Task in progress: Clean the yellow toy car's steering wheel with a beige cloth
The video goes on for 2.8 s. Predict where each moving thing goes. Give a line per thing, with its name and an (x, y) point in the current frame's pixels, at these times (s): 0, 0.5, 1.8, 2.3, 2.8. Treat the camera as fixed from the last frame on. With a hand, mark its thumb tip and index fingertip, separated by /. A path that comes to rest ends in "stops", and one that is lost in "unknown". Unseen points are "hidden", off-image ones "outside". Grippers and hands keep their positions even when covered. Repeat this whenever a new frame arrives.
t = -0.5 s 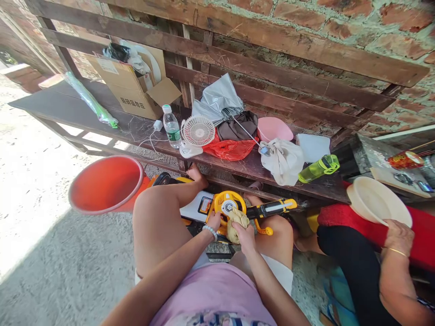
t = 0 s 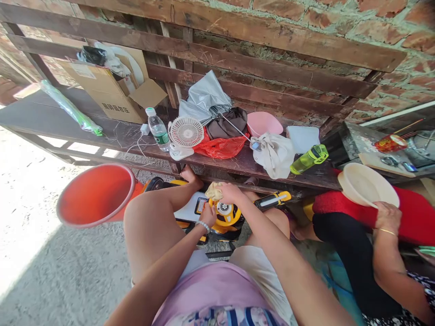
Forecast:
beige cloth: (215, 191) (240, 209) (238, 223) (235, 195) (225, 188)
left hand: (214, 207)/(214, 208) (213, 207)/(214, 209) (220, 214)/(218, 211) stops
right hand: (221, 199)/(216, 189) (233, 212)/(235, 208) (234, 218)/(236, 216) (232, 203)/(234, 198) (225, 197)/(225, 192)

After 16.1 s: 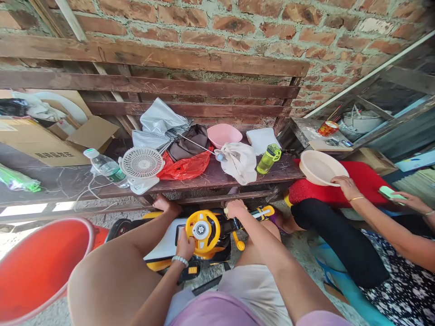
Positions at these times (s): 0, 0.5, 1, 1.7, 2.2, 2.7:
beige cloth: (227, 210) (246, 206) (247, 201) (266, 209) (228, 212) (226, 215)
right hand: (229, 217)/(228, 210) (246, 207)/(249, 206) (249, 205)/(248, 202) (268, 215)/(267, 209) (229, 219)/(230, 214) (229, 220)/(227, 214)

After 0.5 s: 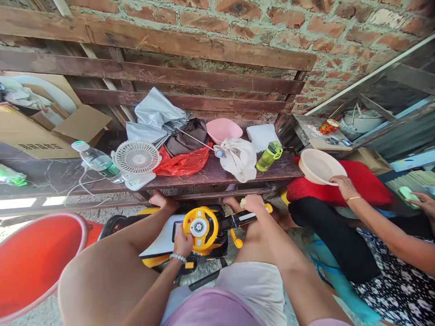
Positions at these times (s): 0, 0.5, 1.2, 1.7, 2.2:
beige cloth: (244, 203) (245, 199) (264, 207) (226, 209) (224, 212)
right hand: (244, 205)/(246, 203) (247, 202)/(246, 199) (266, 213)/(265, 207) (227, 217)/(227, 211) (227, 217)/(225, 211)

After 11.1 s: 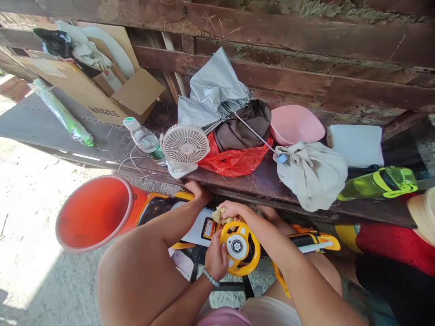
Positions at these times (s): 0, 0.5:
beige cloth: (219, 216) (237, 210)
right hand: (226, 220)/(220, 216) (239, 216)/(238, 212)

